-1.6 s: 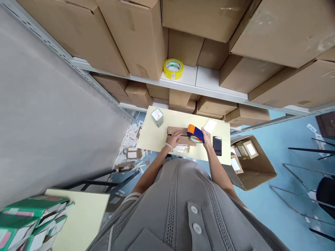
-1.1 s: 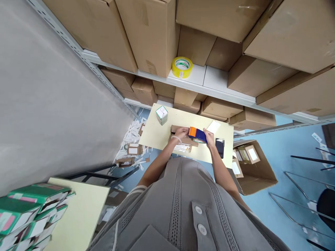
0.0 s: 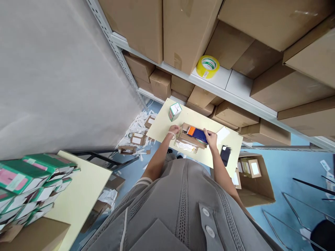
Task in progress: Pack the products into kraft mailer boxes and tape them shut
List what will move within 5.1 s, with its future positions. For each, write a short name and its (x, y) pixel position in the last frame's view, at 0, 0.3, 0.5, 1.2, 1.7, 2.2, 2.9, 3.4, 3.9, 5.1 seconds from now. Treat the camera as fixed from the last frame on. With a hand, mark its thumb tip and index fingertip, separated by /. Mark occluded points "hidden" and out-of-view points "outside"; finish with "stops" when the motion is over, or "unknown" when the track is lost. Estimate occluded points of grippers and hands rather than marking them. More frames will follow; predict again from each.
orange and blue tape dispenser: (197, 134) (197, 133) (197, 134) (199, 134) (229, 147) (216, 142) (214, 149) (248, 99) (231, 81) (234, 83)
left hand: (180, 128)/(180, 129) (180, 130)/(180, 129) (179, 130)/(178, 127) (184, 142)/(189, 125) (182, 141)/(189, 126) (182, 140)/(189, 126) (183, 141)/(189, 125) (183, 141)/(189, 125) (182, 141)/(190, 126) (186, 126)/(179, 123)
right hand: (205, 130)/(209, 137) (205, 130)/(209, 137) (205, 130)/(208, 138) (205, 129)/(208, 137) (239, 143)/(239, 151) (221, 138)/(222, 142) (220, 144)/(221, 147) (256, 108)/(249, 110) (237, 84)/(237, 83) unknown

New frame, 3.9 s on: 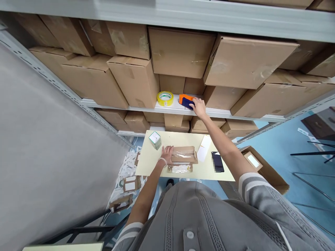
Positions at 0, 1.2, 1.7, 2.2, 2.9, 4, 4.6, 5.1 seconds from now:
kraft mailer box: (182, 158) (181, 157) (181, 157) (182, 157) (187, 146) (184, 154) (187, 147) (187, 148)
left hand: (172, 164)/(174, 147) (170, 149)/(164, 148) unknown

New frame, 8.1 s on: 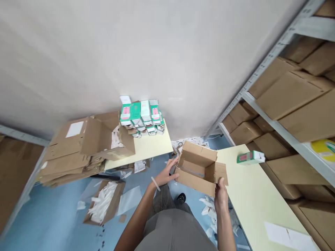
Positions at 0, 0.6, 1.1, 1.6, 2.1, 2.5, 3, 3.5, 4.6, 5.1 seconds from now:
kraft mailer box: (198, 169) (151, 144) (147, 136) (146, 137) (147, 133) (144, 130) (139, 131) (143, 133) (155, 142) (150, 139)
bunch of white paper strips: hidden hidden hidden hidden (113, 128) (84, 113) (119, 119) (134, 134) (153, 144) (148, 140)
left hand: (179, 175)/(179, 156) (105, 140)/(108, 133) (124, 132)/(121, 125) unknown
right hand: (221, 178)/(216, 174) (170, 137)/(169, 137) (164, 135)/(164, 135) (162, 138)/(161, 139) (164, 132)/(164, 135) (161, 127)/(161, 130) (157, 128)/(158, 130) (163, 135)/(164, 135) (174, 146)/(174, 148) (168, 141)/(169, 144)

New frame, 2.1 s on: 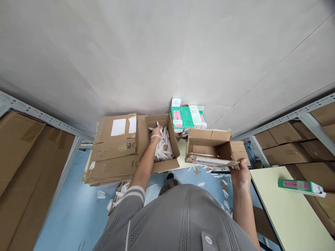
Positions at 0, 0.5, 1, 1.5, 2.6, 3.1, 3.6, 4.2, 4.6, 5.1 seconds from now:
kraft mailer box: (211, 149) (208, 145) (205, 147) (212, 151) (217, 160) (213, 156) (210, 154) (209, 156) (213, 157) (222, 162)
bunch of white paper strips: (158, 130) (152, 119) (215, 141) (217, 157) (215, 162) (211, 157) (208, 155) (207, 157) (218, 162) (235, 170)
small bunch of white paper strips: hidden hidden hidden hidden hidden (160, 142) (158, 139) (193, 141) (223, 156) (238, 170)
left hand: (160, 133)/(161, 129) (154, 119)/(153, 114) (213, 147)/(217, 145) (215, 156)/(224, 160) unknown
right hand: (245, 157)/(237, 157) (240, 150)/(233, 151) (240, 152)/(231, 150) (250, 163)/(240, 158) (251, 174)/(245, 173) (245, 167)/(239, 168) (243, 162)/(236, 163) (243, 164)/(236, 162) (250, 170)/(240, 167) (258, 175)/(248, 172)

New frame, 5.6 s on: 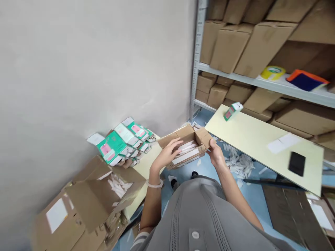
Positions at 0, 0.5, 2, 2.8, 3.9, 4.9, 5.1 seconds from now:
kraft mailer box: (185, 147) (239, 148) (251, 129) (250, 130) (248, 130) (252, 127) (252, 127)
green and white product carton: (233, 111) (233, 111) (233, 111) (233, 111) (234, 109) (252, 121) (255, 126)
bunch of white paper strips: (187, 146) (237, 150) (248, 132) (246, 132) (246, 132) hidden hidden
small bunch of white paper strips: (187, 150) (238, 151) (247, 133) (246, 133) (246, 132) hidden hidden
left hand: (181, 150)/(185, 142) (219, 143)/(222, 138) (239, 135)/(240, 124) (237, 135)/(236, 122) (239, 110)/(240, 105) (248, 109)/(245, 110) (250, 115)/(246, 115)
right hand: (210, 138)/(207, 139) (279, 156)/(269, 157) unknown

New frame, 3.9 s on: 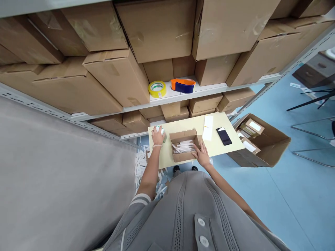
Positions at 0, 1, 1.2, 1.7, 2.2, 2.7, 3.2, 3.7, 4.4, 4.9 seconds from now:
green and white product carton: (160, 133) (180, 144) (185, 143) (186, 144) stops
left hand: (165, 134)/(161, 127) (168, 141)/(167, 139) (175, 140)/(173, 138) (176, 145)/(173, 143) (177, 149)/(173, 142) (177, 152)/(171, 143) (177, 152)/(172, 142) (177, 153)/(172, 142) (176, 151)/(178, 142) (175, 159)/(171, 147)
right hand: (193, 153)/(194, 145) (194, 138)/(192, 135) (197, 137)/(197, 134) (197, 139)/(197, 135) (195, 142)/(196, 135) (195, 145)/(195, 136) (196, 146)/(195, 137) (197, 148)/(194, 138) (198, 143)/(194, 138) (210, 150)/(210, 144)

